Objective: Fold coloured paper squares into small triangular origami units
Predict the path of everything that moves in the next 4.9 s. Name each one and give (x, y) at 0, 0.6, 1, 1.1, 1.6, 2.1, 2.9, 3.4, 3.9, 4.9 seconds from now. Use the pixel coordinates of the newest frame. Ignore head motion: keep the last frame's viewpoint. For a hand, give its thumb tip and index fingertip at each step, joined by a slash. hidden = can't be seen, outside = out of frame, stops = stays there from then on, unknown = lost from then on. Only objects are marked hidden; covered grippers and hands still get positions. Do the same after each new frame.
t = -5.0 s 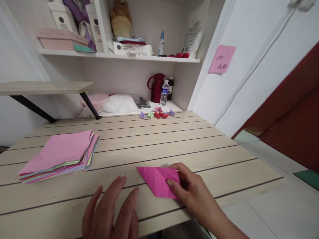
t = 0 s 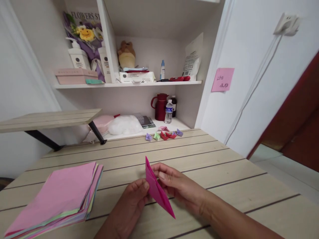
folded magenta origami paper: (157, 189) (164, 202) (161, 203) (159, 200) (158, 195) (155, 184) (161, 193) (159, 196) (162, 199) (163, 200)
left hand: (151, 181)/(161, 187) (158, 190)/(168, 195) (156, 187)/(165, 195) (155, 186)/(165, 195) (152, 182)/(162, 185) (151, 180)/(153, 184) (154, 181)/(151, 183) (150, 181)/(150, 196) (159, 201)/(155, 181) (150, 205)/(159, 193)
right hand: (158, 175)/(151, 175) (161, 173)/(152, 170) (161, 184)/(153, 174) (162, 192)/(151, 173) (159, 197)/(150, 172) (156, 191)/(150, 169) (156, 189)/(158, 186) (159, 188)/(162, 187) (166, 192)/(166, 188) (173, 197)/(161, 191)

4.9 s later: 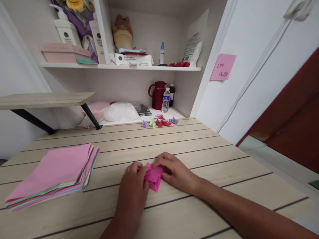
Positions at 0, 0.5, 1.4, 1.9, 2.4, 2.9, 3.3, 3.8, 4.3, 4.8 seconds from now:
left hand: (142, 180)/(151, 171) (140, 182)/(149, 172) (149, 188)/(151, 175) (145, 174)/(148, 176) (141, 174)/(144, 173) (141, 174)/(146, 171) (145, 178)/(150, 175) (149, 189)/(152, 174) (145, 174)/(150, 176) (153, 193)/(151, 176)
right hand: (163, 174)/(153, 169) (162, 178)/(153, 175) (160, 185)/(154, 174) (156, 173)/(155, 174) (158, 167)/(155, 166) (161, 169)/(150, 171) (161, 180)/(151, 167) stops

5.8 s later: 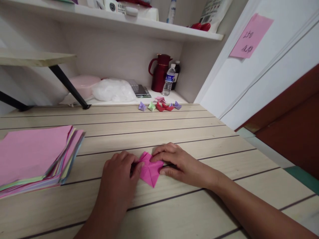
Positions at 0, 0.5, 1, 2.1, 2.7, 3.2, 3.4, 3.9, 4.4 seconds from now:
folded magenta origami paper: (150, 169) (148, 169) (147, 169) (149, 168) (149, 172) (139, 164) (135, 155) (127, 147) (133, 159)
left hand: (139, 164)/(138, 168) (137, 163)/(134, 169) (127, 165)/(137, 151) (148, 191)/(147, 164) (145, 188)/(149, 165) (131, 165)/(119, 143) (129, 158)/(111, 141) (132, 156)/(129, 147) (128, 164)/(132, 160)
right hand: (159, 173)/(151, 164) (158, 177)/(147, 164) (158, 180)/(148, 169) (146, 152)/(144, 150) (149, 157)/(148, 156) (144, 150)/(150, 151) (143, 145)/(150, 148) (137, 146)/(146, 148) (142, 158)/(144, 126)

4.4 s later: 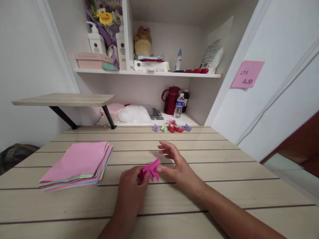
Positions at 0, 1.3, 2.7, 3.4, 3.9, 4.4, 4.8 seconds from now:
folded magenta origami paper: (151, 170) (159, 196) (156, 192) (158, 189) (156, 190) (154, 193) (152, 192)
left hand: (147, 174)/(150, 171) (146, 200)/(157, 200) (143, 195)/(149, 174) (135, 206)/(157, 189) (136, 209)/(157, 190) (133, 203)/(152, 191) (131, 215)/(149, 213)
right hand: (158, 169)/(160, 145) (165, 197)/(160, 200) (165, 185)/(168, 188) (178, 175)/(172, 171) (182, 226)/(168, 190) (161, 189)/(150, 190) (161, 192)/(151, 190)

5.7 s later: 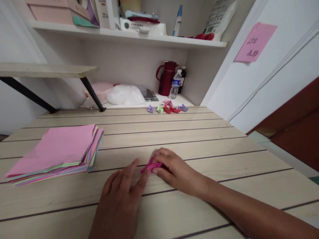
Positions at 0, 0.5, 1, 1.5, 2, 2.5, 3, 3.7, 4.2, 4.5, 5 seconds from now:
folded magenta origami paper: (152, 166) (151, 166) (151, 165) (155, 165) (149, 167) (151, 165) (151, 160) (169, 128) (163, 135) (166, 134) (160, 139)
left hand: (125, 192)/(148, 171) (127, 191)/(145, 170) (128, 191)/(146, 169) (129, 188)/(146, 171) (137, 180)/(144, 168) (146, 165)/(150, 168) (147, 156)/(152, 160) (159, 137)/(158, 142) (158, 139)/(161, 140) (168, 143)/(166, 139) (156, 144)/(158, 143)
right hand: (153, 170)/(152, 170) (159, 167)/(151, 155) (158, 178)/(149, 165) (162, 165)/(154, 162) (153, 174)/(148, 167) (154, 168)/(148, 166) (156, 157)/(152, 161) (169, 126)/(168, 128) (164, 135)/(162, 133) (168, 135)/(164, 133) (165, 138)/(159, 135)

